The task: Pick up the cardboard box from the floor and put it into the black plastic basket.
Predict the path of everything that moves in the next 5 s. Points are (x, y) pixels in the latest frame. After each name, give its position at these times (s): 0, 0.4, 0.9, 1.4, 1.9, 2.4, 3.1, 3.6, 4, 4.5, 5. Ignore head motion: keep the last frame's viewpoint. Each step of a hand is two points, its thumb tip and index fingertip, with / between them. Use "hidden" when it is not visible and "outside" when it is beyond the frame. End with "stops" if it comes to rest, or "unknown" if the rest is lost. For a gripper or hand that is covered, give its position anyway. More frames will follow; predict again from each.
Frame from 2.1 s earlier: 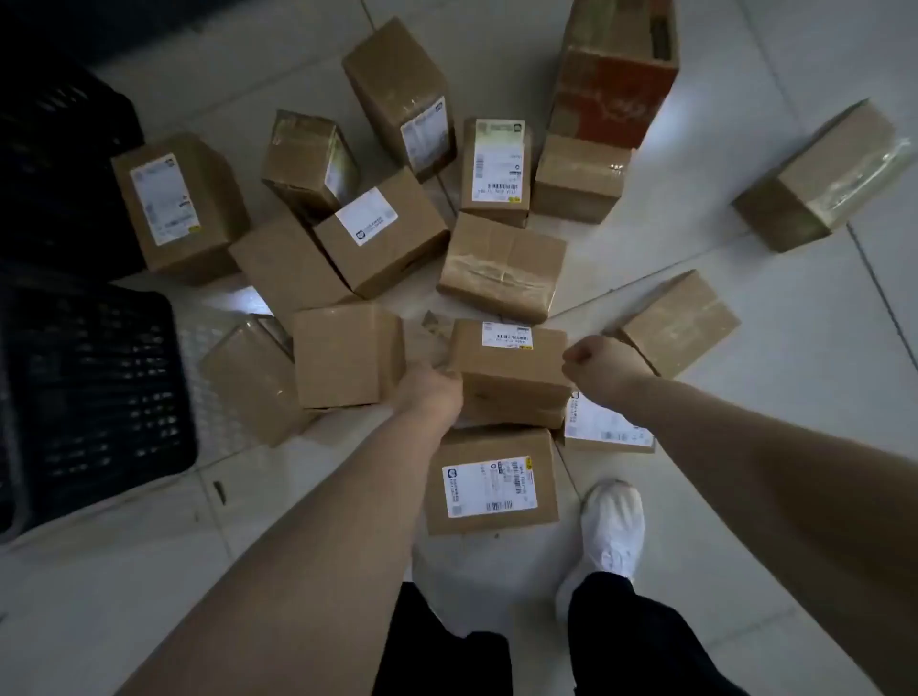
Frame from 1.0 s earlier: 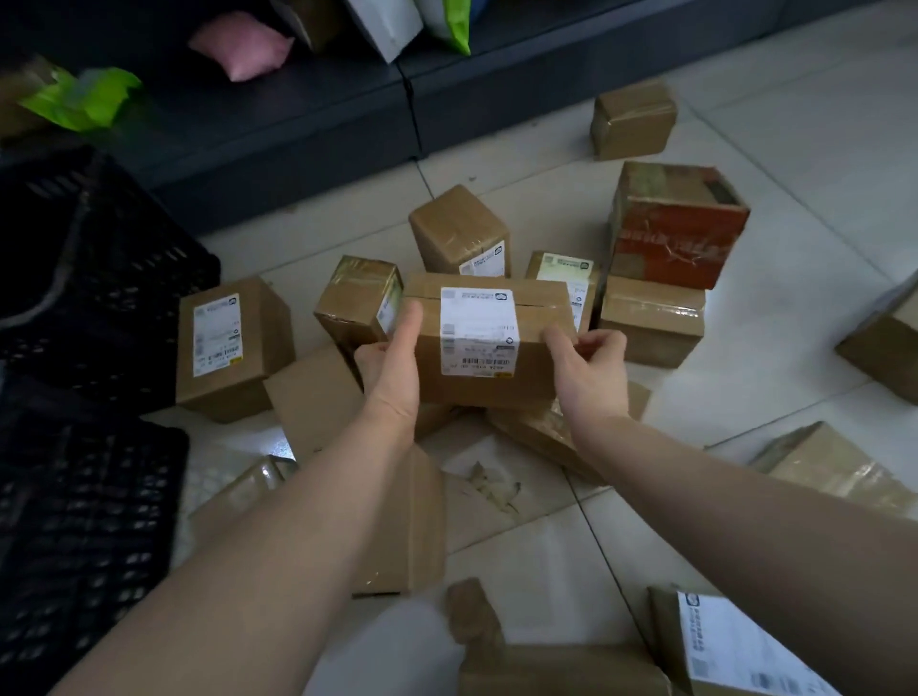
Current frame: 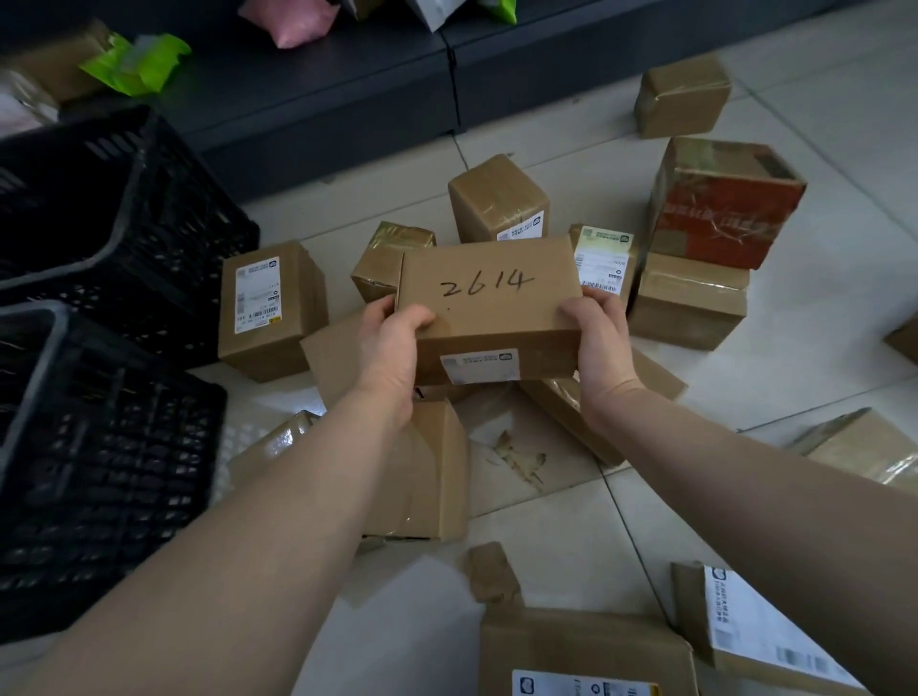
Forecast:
cardboard box marked 2614: (488, 309) (445, 272) (157, 235) outside stops
cardboard box with handwriting above its label: (416, 474) (416, 474) (416, 474) (416, 474) (400, 471) (448, 485) (485, 370) (485, 365) (467, 337) (182, 204) (94, 251)
left hand: (431, 308)/(414, 296) (399, 285)/(376, 302) (84, 251)/(114, 289) (222, 257)/(228, 253) (321, 410)/(327, 419) (419, 390)/(413, 426) (436, 373)/(436, 349) (478, 377)/(442, 388) (412, 342)/(431, 368) (104, 232)/(167, 258) (317, 326)/(312, 329)
right hand: (562, 301)/(565, 290) (518, 238)/(531, 229) (221, 204)/(274, 189) (319, 309)/(306, 301) (405, 379)/(428, 386) (454, 401)/(469, 394) (480, 323)/(493, 359) (489, 377)/(540, 350) (510, 343)/(504, 338) (289, 201)/(283, 224) (389, 315)/(384, 324)

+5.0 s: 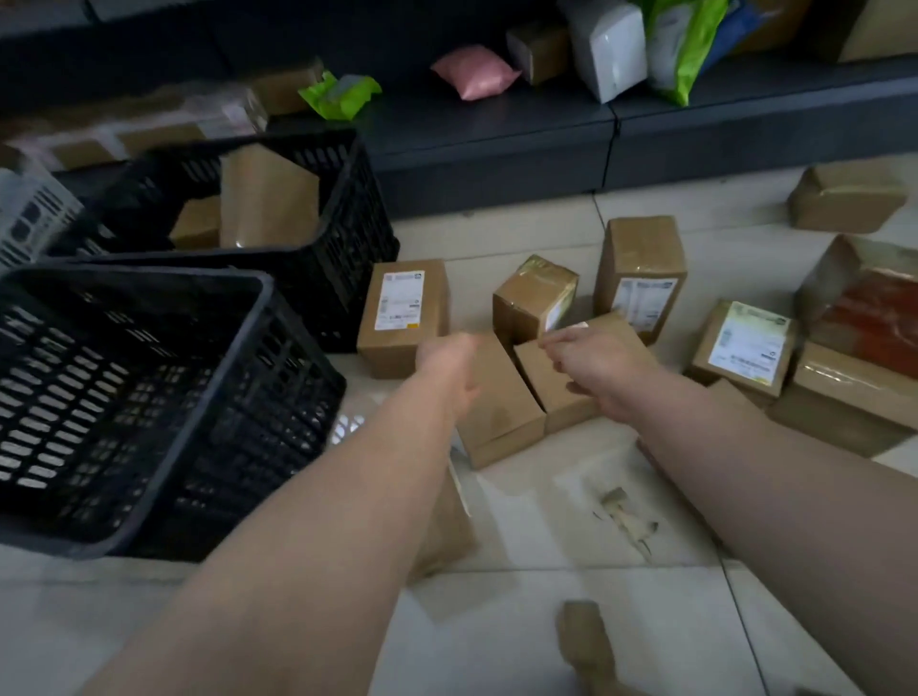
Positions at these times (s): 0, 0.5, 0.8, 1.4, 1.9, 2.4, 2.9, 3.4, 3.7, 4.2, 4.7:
cardboard box marked 2616: (498, 402) (489, 391) (529, 422) (564, 425) (573, 433) (541, 378) (274, 232) stops
cardboard box with a wide shiny tape strip: (724, 402) (724, 402) (724, 402) (724, 402) (724, 402) (724, 402) (724, 402) (816, 496) (782, 515) (684, 500) (612, 459)
cardboard mailer box with a small white label: (581, 373) (581, 373) (624, 374) (686, 377) stops
left hand: (478, 342)/(465, 343) (494, 403)/(461, 376) (532, 443)/(504, 418) (568, 431)/(539, 412) (592, 411)/(568, 440) (558, 382)/(520, 384) (435, 202)/(421, 232) (640, 466)/(643, 472) (729, 501)/(721, 507) (630, 421)/(628, 461) (549, 365)/(612, 422)
right hand: (554, 346)/(540, 354) (555, 415)/(550, 397) (589, 441)/(584, 447) (614, 455)/(608, 468) (597, 462)/(622, 423) (587, 375)/(597, 363) (478, 296)/(477, 284) (807, 448)/(837, 422) (830, 484)/(834, 501) (684, 483)/(665, 490) (654, 402)/(636, 406)

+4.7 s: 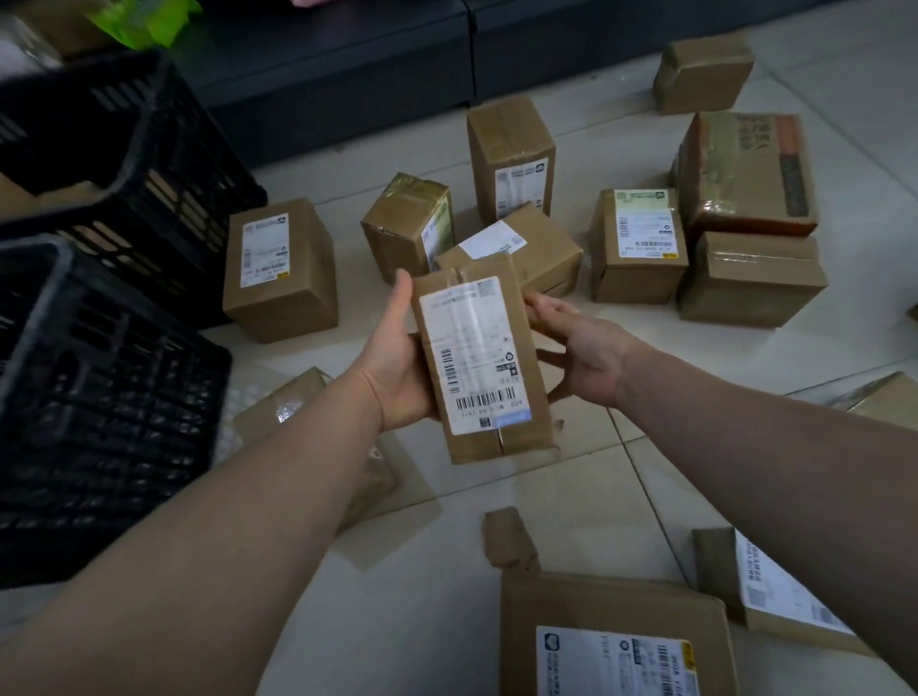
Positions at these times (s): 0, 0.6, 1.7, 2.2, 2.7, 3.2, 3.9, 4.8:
cardboard box with a wide shiny tape strip: (482, 359) (489, 363) (502, 370) (451, 343) (502, 404) (490, 328) stops
cardboard box marked 2612: (617, 639) (617, 639) (617, 639) (617, 639) (617, 639) (614, 684) (485, 443) (637, 399)
left hand: (407, 277)/(489, 327) (471, 388)/(429, 352) (468, 340)/(467, 356) (450, 341)/(399, 320) (475, 404)/(472, 413) (588, 650)/(519, 574) (435, 387)/(434, 389) (573, 362)/(547, 386)
right hand: (523, 296)/(512, 306) (573, 353)/(557, 309) (549, 325)/(554, 308) (506, 310)/(496, 324) (528, 382)/(531, 369) (596, 489)/(640, 510) (573, 411)/(572, 403) (709, 317)/(699, 347)

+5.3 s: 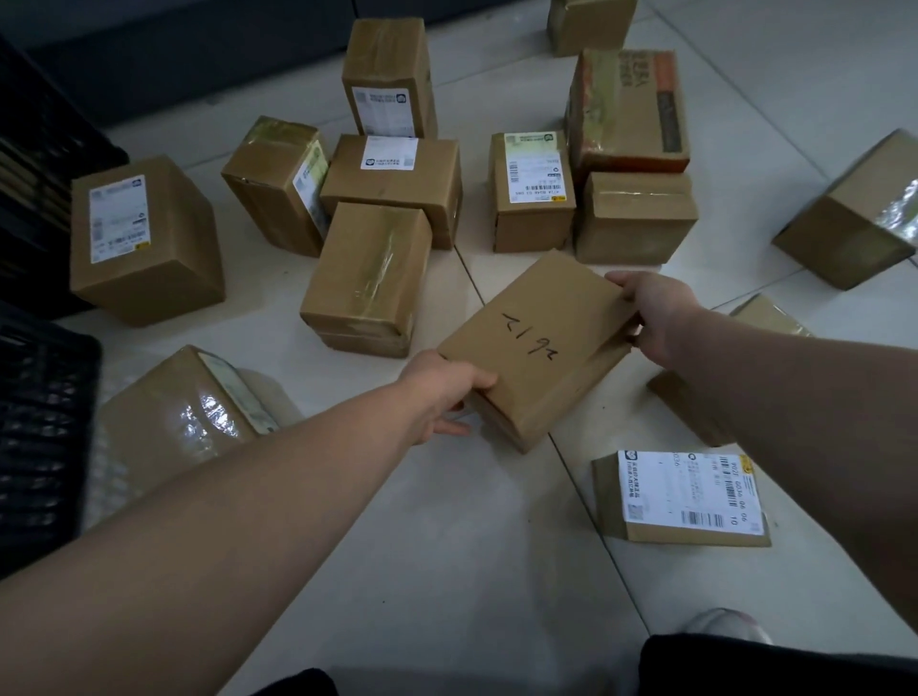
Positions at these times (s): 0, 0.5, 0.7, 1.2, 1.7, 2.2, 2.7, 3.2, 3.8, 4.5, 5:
cardboard box marked 2612: (538, 347) (470, 227) (365, 227) outside outside stops
cardboard box marked 2613: (186, 423) (186, 423) (186, 423) (186, 423) (186, 423) (212, 435) (295, 343) (329, 357) (347, 309) (231, 207) outside
left hand: (497, 379)/(472, 366) (394, 224)/(362, 240) (253, 225)/(256, 256) outside (273, 281)/(277, 284) (255, 377)/(215, 382) (213, 330)/(239, 358) (286, 395)/(272, 350) (254, 333)/(263, 326) (59, 188)/(112, 202) (208, 145)/(224, 182)
right hand: (617, 294)/(598, 279) (539, 189)/(540, 216) (403, 181)/(416, 195) outside (369, 255)/(370, 259) (359, 357)/(348, 354) (309, 329)/(340, 332) (343, 320)/(319, 364) (361, 271)/(329, 324) (188, 134)/(175, 148) (298, 202)/(301, 208)

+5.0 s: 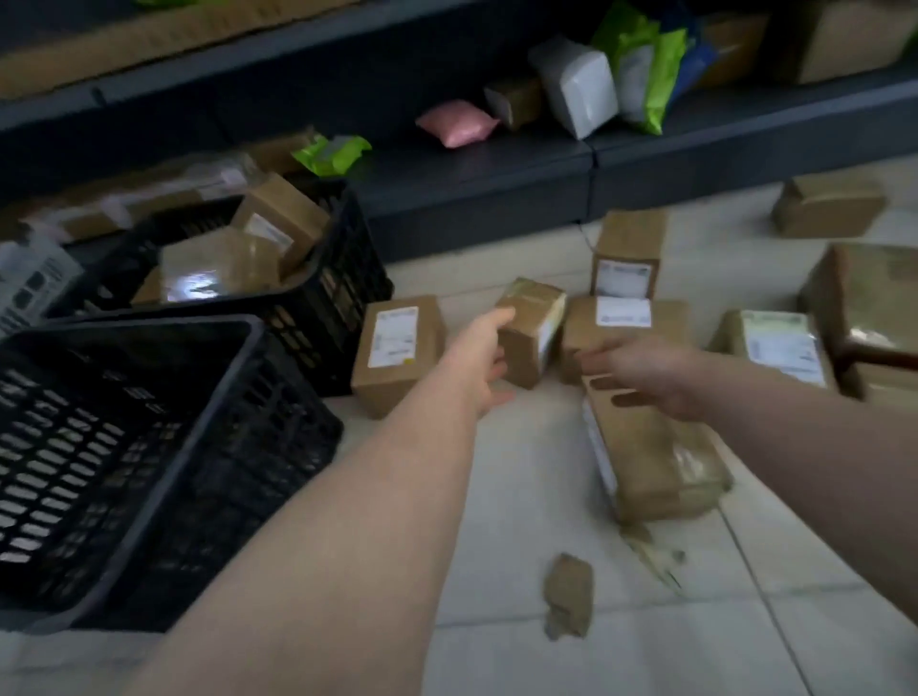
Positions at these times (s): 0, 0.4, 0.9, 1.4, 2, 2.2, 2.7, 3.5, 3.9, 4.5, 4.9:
cardboard box with a wide shiny tape strip: (654, 452) (654, 452) (654, 452) (654, 452) (606, 419) (606, 428) (297, 244) (160, 503) stops
small cardboard box with a large white label: outside outside outside (716, 593) stops
cardboard box marked 2615: (397, 350) (397, 350) (397, 350) (397, 350) (397, 350) (397, 350) (397, 350) (397, 350) (405, 352) (434, 425) (435, 453)
left hand: (520, 312)/(507, 333) (891, 660)/(830, 649) (891, 676)/outside (689, 484)/(614, 496) (596, 424)/(571, 441) (602, 425)/(579, 425) (239, 266)/(208, 250) (330, 293)/(351, 282) (380, 363)/(358, 359) (377, 379)/(346, 402) (347, 396)/(385, 418)
right hand: (575, 362)/(569, 364) outside outside (797, 510)/(776, 494) (665, 430)/(680, 417) (665, 400)/(636, 420) (352, 279)/(358, 262) (391, 346)/(365, 351) (418, 366)/(430, 348) (434, 375)/(458, 403) (401, 406)/(452, 407)

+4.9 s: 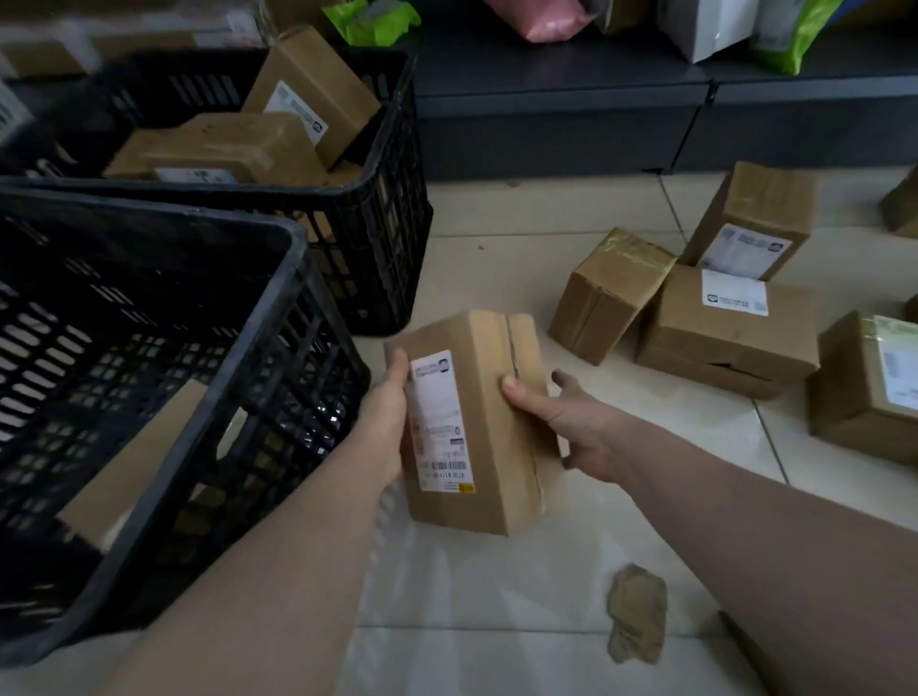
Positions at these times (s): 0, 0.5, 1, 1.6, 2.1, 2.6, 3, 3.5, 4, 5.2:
small cardboard box with a large white label: (796, 628) (796, 628) (796, 628) (796, 628) (796, 628) (796, 628) (808, 666) (715, 468) (680, 479) outside
cardboard box marked 2615: (473, 420) (520, 349) (559, 404) (507, 317) (234, 108) stops
small cardboard box with yellowish tape: (611, 294) (611, 294) (611, 294) (611, 294) (611, 294) (611, 294) (622, 289) (638, 398) (602, 499) hidden
left hand: (401, 349)/(441, 381) (456, 341)/(490, 356) (550, 446)/(563, 384) (562, 336)/(507, 320) (542, 154)/(490, 192) (668, 316)/(641, 274) (645, 318)/(593, 269) (630, 399)/(578, 343) (577, 443)/(570, 455) unknown
right hand: (489, 379)/(526, 379) (652, 393)/(594, 340) (692, 452)/(665, 366) (628, 307)/(615, 276) (619, 284)/(597, 266) (786, 401)/(772, 378) (882, 679)/(724, 534) (738, 454)/(755, 435) (706, 457)/(692, 471) unknown

